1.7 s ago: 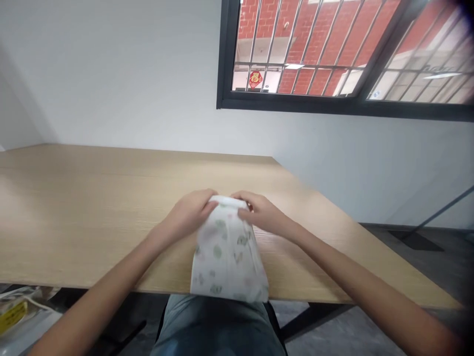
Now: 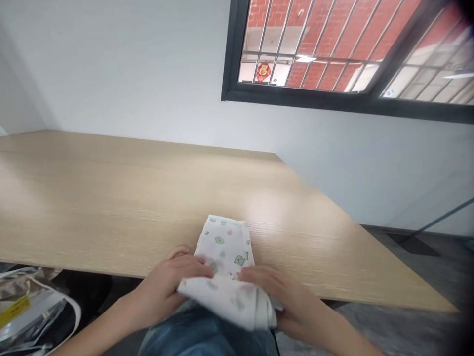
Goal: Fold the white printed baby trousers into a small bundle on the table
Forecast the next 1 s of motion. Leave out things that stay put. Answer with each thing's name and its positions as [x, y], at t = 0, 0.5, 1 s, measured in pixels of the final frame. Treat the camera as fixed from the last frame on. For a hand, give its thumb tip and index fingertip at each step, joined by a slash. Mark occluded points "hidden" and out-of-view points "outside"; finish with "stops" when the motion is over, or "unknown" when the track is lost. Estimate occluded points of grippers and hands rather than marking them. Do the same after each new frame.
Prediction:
white printed baby trousers: [225, 269] [227, 237] [226, 240]
left hand: [201, 279]/[216, 275] [215, 221]/[212, 204] [196, 230]/[192, 215]
right hand: [264, 302]/[237, 277] [239, 223]/[236, 206] [259, 255]/[249, 255]

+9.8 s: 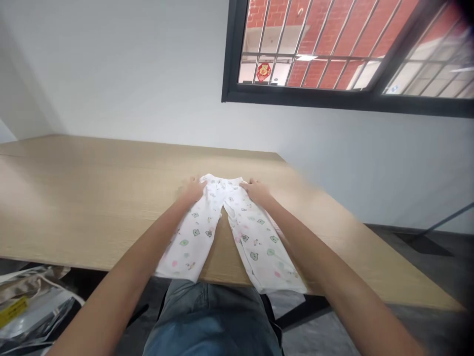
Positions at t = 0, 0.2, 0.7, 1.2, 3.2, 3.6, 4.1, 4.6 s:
white printed baby trousers: [224, 201] [221, 203] [213, 213] [223, 204] [238, 248] [226, 235] stops
left hand: [206, 192]/[205, 184] [212, 199]/[212, 192] [183, 294]/[201, 264] [275, 225]/[264, 223] [239, 228]/[242, 218] [231, 302]/[244, 270] [193, 278]/[217, 270] unknown
right hand: [250, 191]/[241, 187] [226, 195]/[215, 191] [202, 192]/[197, 187] [246, 210]/[234, 205] [219, 204]/[212, 205] [218, 191]/[217, 184] [233, 312]/[220, 263] unknown

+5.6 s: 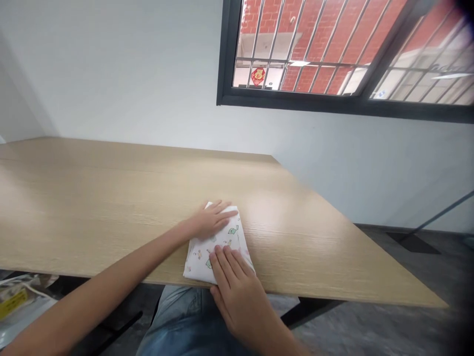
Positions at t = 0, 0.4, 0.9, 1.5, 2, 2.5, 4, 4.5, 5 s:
white printed baby trousers: [218, 242] [218, 246] [221, 282] [226, 249] [225, 252] [218, 253] [422, 285] [221, 252] [218, 208]
left hand: [229, 221]/[238, 215] [229, 215]/[234, 200] [192, 316]/[215, 278] [209, 230]/[206, 212] [197, 252]/[194, 227] [208, 238]/[207, 233] [371, 245]/[439, 259] [187, 228]/[194, 223] [200, 198]/[198, 189]
right hand: [215, 284]/[210, 256] [225, 298]/[211, 275] [253, 330]/[233, 280] [246, 236]/[248, 225] [268, 255]/[260, 251] [230, 253]/[227, 255] unknown

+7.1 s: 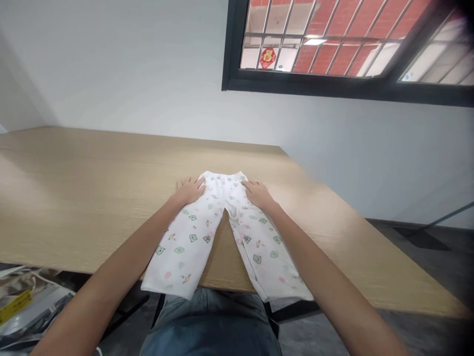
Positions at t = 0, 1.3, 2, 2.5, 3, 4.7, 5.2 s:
white printed baby trousers: [224, 203] [222, 204] [224, 204] [203, 220] [193, 232] [209, 250] [200, 232]
right hand: [248, 189]/[241, 183] [236, 185]/[230, 187] [241, 182]/[238, 183] [237, 156]/[224, 156] [212, 193]/[194, 192] [194, 212]/[192, 211] [199, 184]/[200, 182]

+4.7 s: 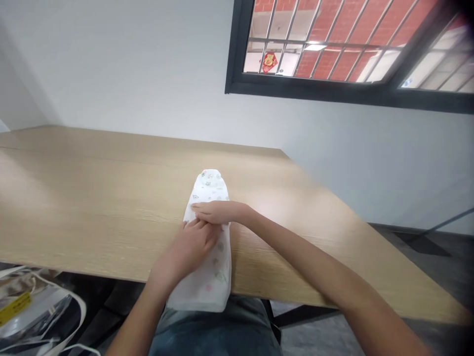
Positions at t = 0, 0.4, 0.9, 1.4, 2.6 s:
white printed baby trousers: [213, 253] [203, 234] [204, 232] [194, 271] [201, 235]
left hand: [217, 239]/[223, 231] [198, 322]/[215, 281] [168, 280]/[193, 278] [168, 272]/[169, 260] [197, 197]/[207, 189]
right hand: [198, 214]/[195, 214] [202, 187]/[203, 185] [205, 289]/[196, 274] [212, 284]/[202, 291] [198, 308]/[174, 287]

